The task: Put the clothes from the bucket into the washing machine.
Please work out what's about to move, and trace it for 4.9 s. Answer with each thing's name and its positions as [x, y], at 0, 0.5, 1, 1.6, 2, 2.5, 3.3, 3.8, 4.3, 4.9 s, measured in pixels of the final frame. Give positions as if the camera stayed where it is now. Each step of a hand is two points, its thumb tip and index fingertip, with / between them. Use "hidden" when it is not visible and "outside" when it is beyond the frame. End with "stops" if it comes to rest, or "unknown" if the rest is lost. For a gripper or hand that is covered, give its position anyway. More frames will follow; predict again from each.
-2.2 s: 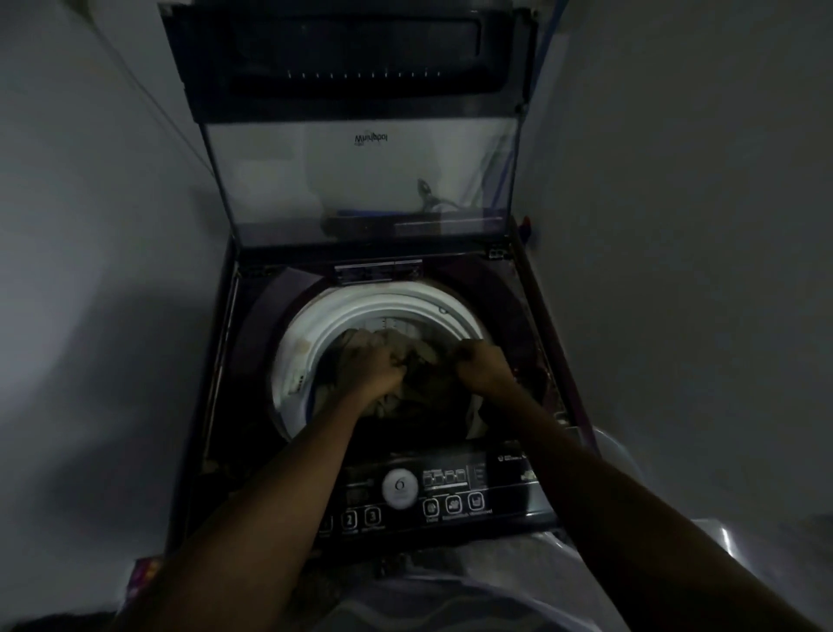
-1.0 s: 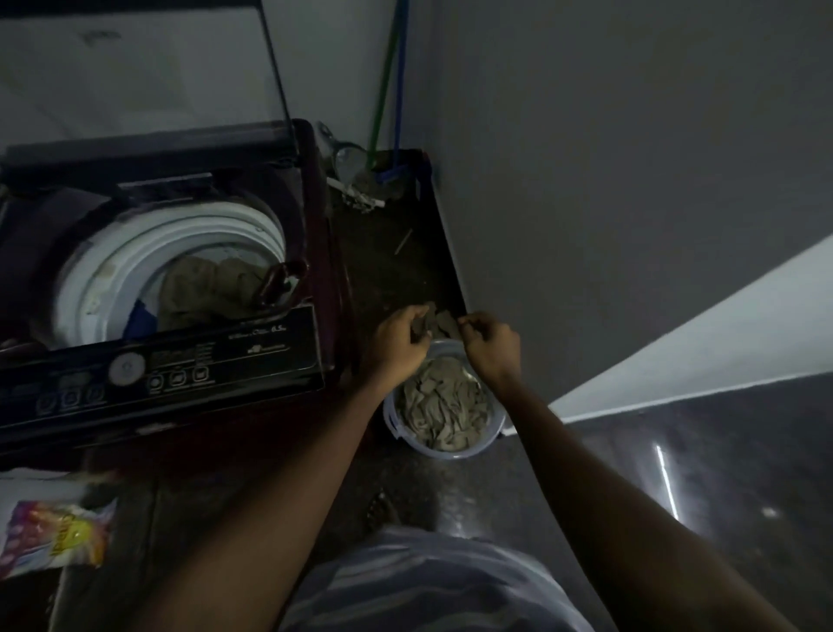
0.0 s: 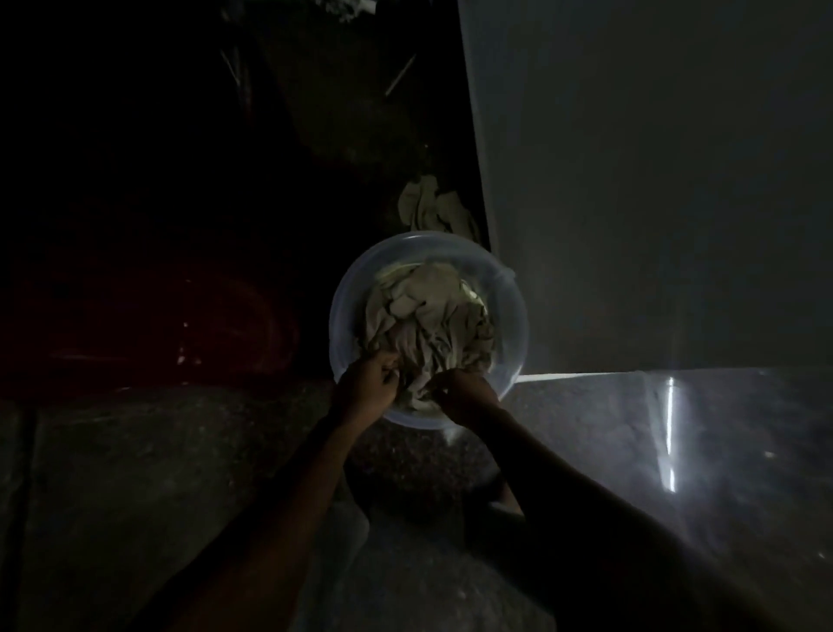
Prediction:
plain beige cloth: [429, 328] [426, 328] [480, 284] [498, 306] [475, 251] [433, 223] [418, 204] [491, 150] outside outside
left hand: [395, 373]/[397, 357] [395, 376]/[392, 356] [496, 235]/[450, 161] unknown
right hand: [431, 392]/[426, 388] [469, 355]/[466, 356] [634, 8]/[609, 15] unknown

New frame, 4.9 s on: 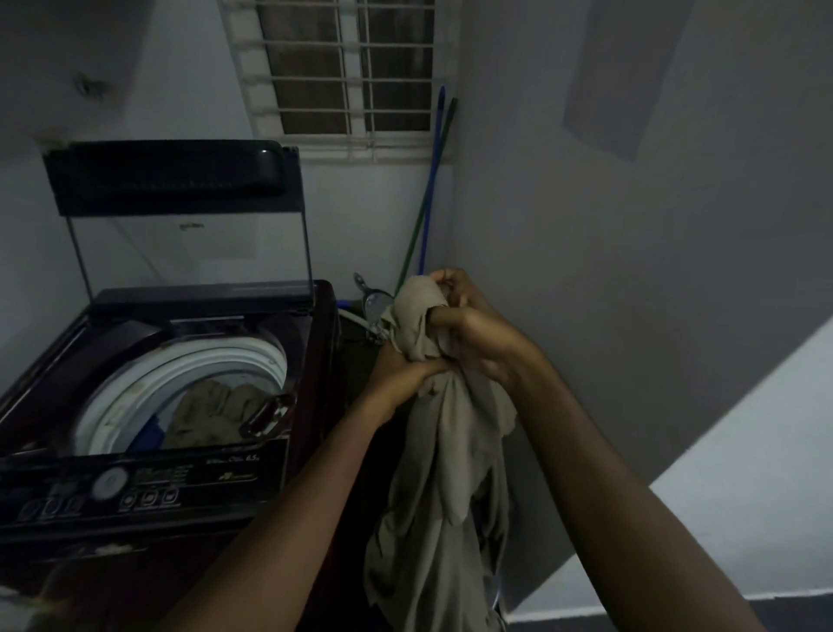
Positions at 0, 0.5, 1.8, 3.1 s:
plain beige cloth: [442, 450] [425, 403] [419, 381] [404, 398]
left hand: [451, 357]/[429, 325] [407, 280]/[420, 273] [384, 272]/[401, 274] [400, 330]/[384, 311]
right hand: [430, 321]/[421, 284] [414, 405]/[430, 377] [402, 427]/[441, 359] [444, 300]/[411, 299]

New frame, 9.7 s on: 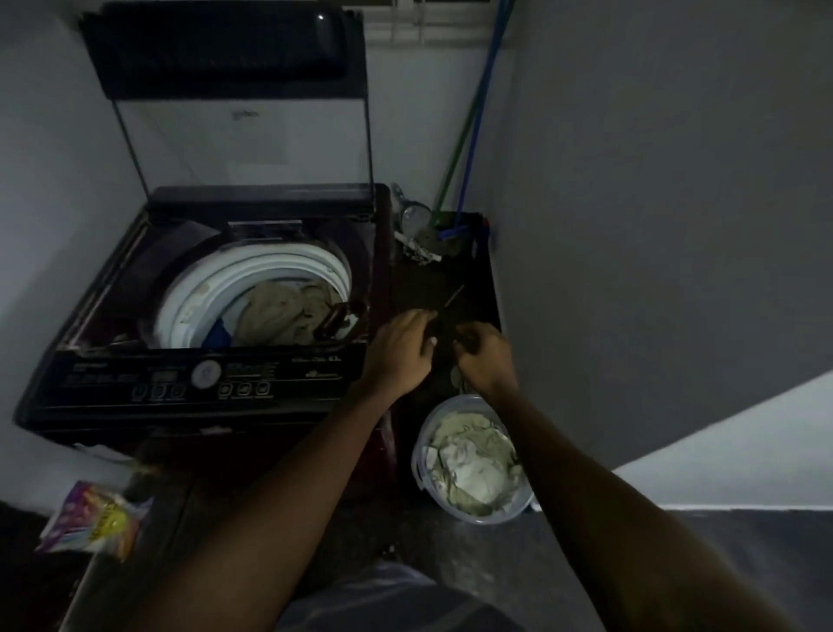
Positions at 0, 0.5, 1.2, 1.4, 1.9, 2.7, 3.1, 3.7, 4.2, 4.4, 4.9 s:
cream and white patterned sheet: [472, 463] [472, 463] [472, 463] [474, 463] [475, 462] [505, 436] [513, 397] [538, 383] [515, 352] [518, 373] [500, 321]
left hand: [431, 337]/[431, 310] [471, 395]/[473, 372] [471, 465]/[468, 450] [463, 472]/[462, 458] [471, 475]/[468, 458] [516, 377]/[514, 376] [520, 322]/[518, 324] [533, 292]/[526, 282] [496, 229]/[494, 213] [509, 309]/[518, 256] [529, 204]/[498, 200]
right hand: [456, 344]/[459, 328] [501, 402]/[502, 393] [508, 472]/[506, 462] [501, 474]/[497, 466] [498, 464]/[498, 460] [542, 399]/[543, 388] [561, 368]/[555, 374] [565, 261]/[562, 254] [564, 300]/[552, 296] [567, 269]/[558, 265] [547, 289]/[557, 246]

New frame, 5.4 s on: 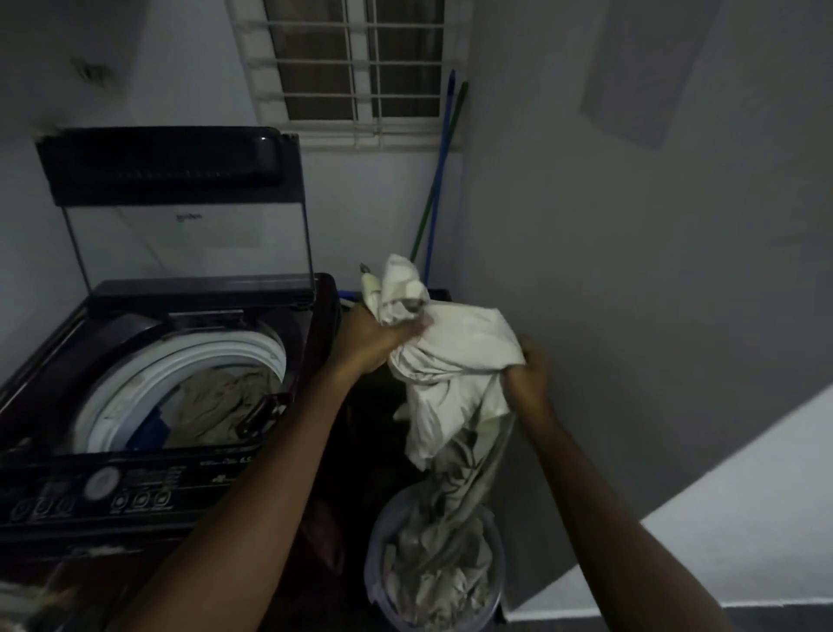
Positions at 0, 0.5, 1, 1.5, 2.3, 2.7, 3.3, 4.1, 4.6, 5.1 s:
cream and white patterned sheet: [449, 384] [429, 405] [427, 372] [440, 379] [429, 351] [442, 349] [423, 368] [430, 330] [443, 359] [420, 379]
left hand: [430, 315]/[409, 307] [434, 329]/[390, 299] [382, 296]/[384, 303] [432, 356]/[398, 309] [414, 286]/[395, 291] [383, 316]/[346, 300] [418, 353]/[398, 319] [394, 293]/[389, 292] [397, 344]/[365, 324] [427, 357]/[397, 320]
right hand: [499, 349]/[492, 351] [442, 349]/[429, 300] [457, 395]/[460, 383] [446, 312]/[435, 301] [406, 427]/[441, 376] [520, 346]/[517, 340] [463, 288]/[412, 315] [416, 412]/[438, 391] [484, 319]/[479, 310] [460, 297]/[420, 319]

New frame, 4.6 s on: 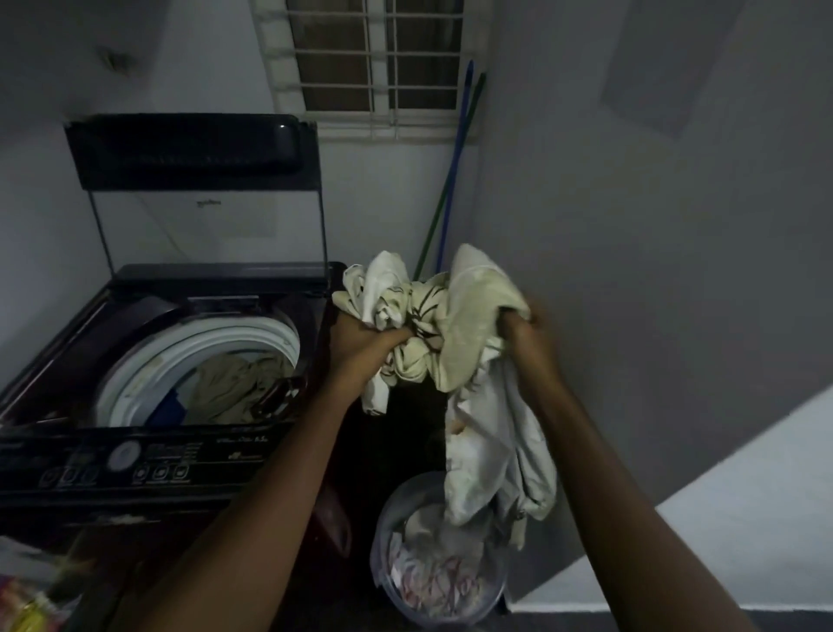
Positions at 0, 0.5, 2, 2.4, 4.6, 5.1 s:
cream and white patterned sheet: [456, 345] [432, 364] [429, 355] [424, 376] hidden [170, 285]
left hand: [410, 330]/[379, 309] [440, 342]/[411, 306] [399, 335]/[373, 320] [426, 356]/[380, 314] unknown
right hand: [498, 307]/[492, 298] [474, 283]/[433, 305] [448, 306]/[438, 297] [445, 316]/[419, 323] unknown

